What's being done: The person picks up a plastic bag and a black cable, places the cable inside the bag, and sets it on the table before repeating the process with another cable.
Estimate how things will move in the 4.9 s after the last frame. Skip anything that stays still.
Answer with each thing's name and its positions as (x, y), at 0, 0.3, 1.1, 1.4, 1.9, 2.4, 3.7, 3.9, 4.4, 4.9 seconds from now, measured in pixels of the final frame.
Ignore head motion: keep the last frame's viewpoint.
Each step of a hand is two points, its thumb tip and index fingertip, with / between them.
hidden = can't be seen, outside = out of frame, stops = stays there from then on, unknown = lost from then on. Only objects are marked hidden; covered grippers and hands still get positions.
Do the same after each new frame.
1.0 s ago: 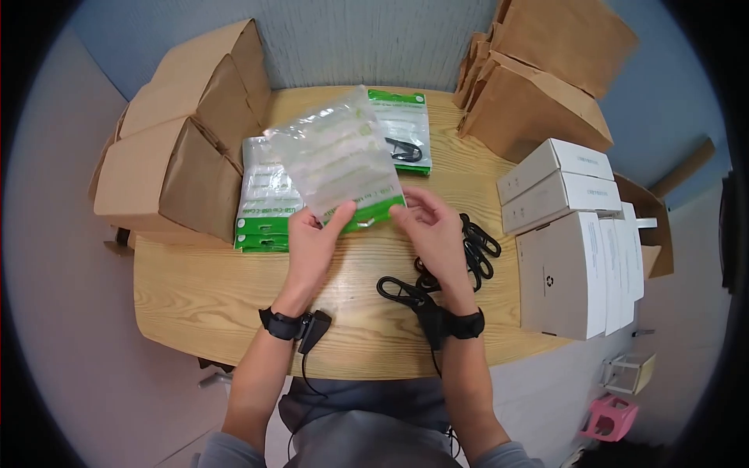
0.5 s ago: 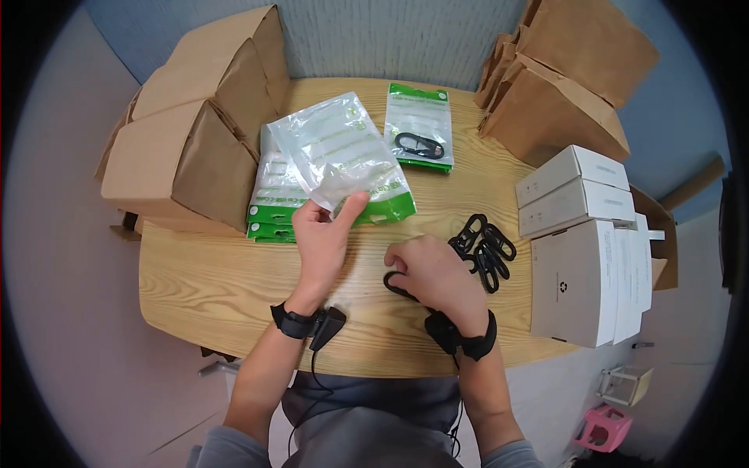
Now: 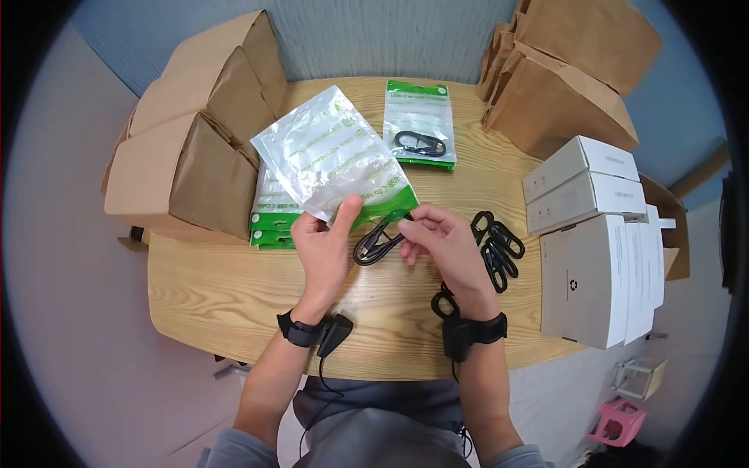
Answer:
clear plastic bag with green header: (335, 160) (342, 163) (349, 180) (351, 183) (341, 176) (358, 183) (395, 194) (400, 211) (391, 194) (433, 178)
coiled black cable: (382, 238) (396, 219) (408, 231) (422, 203) (386, 212) (392, 204) (409, 202) (412, 214) (393, 178) (432, 181)
left hand: (355, 197)/(355, 194) (355, 195)/(358, 197) (359, 197)/(361, 198) (357, 196)/(359, 203) (344, 196)/(353, 189) (359, 198)/(367, 193) (389, 214)/(384, 195) (339, 191)/(347, 179) (356, 198)/(348, 178) (363, 197)/(354, 165)
right hand: (403, 225)/(401, 226) (419, 208)/(412, 209) (425, 207)/(414, 219) (443, 194)/(425, 203) (403, 220)/(393, 216) (405, 221)/(409, 201) (408, 221)/(413, 197) (412, 231)/(414, 204) (451, 209)/(433, 184) (468, 194)/(453, 186)

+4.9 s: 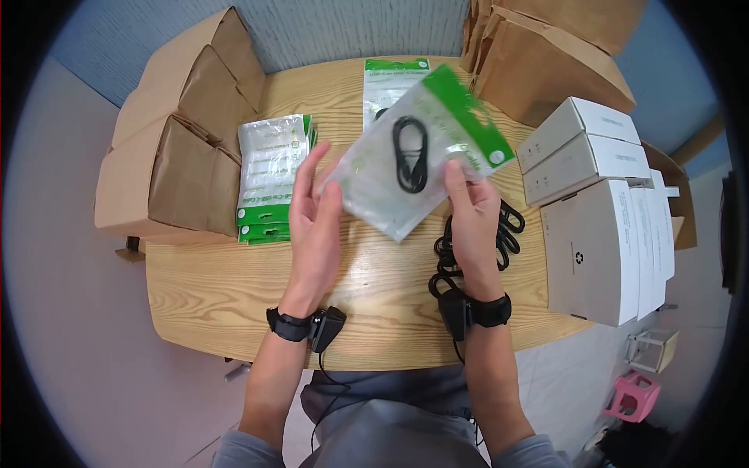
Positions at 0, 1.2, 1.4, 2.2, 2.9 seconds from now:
clear plastic bag with green header: (414, 152) (408, 147) (403, 145) (380, 140) (375, 141)
coiled black cable: (411, 154) (378, 180) (375, 179) (372, 175) (366, 173)
left hand: (337, 179)/(329, 147) (374, 194)/(369, 175) (376, 207)/(375, 186) stops
right hand: (454, 165)/(438, 159) (447, 162)/(424, 155) (442, 162)/(420, 154) (419, 174)/(384, 188) (414, 175)/(382, 180)

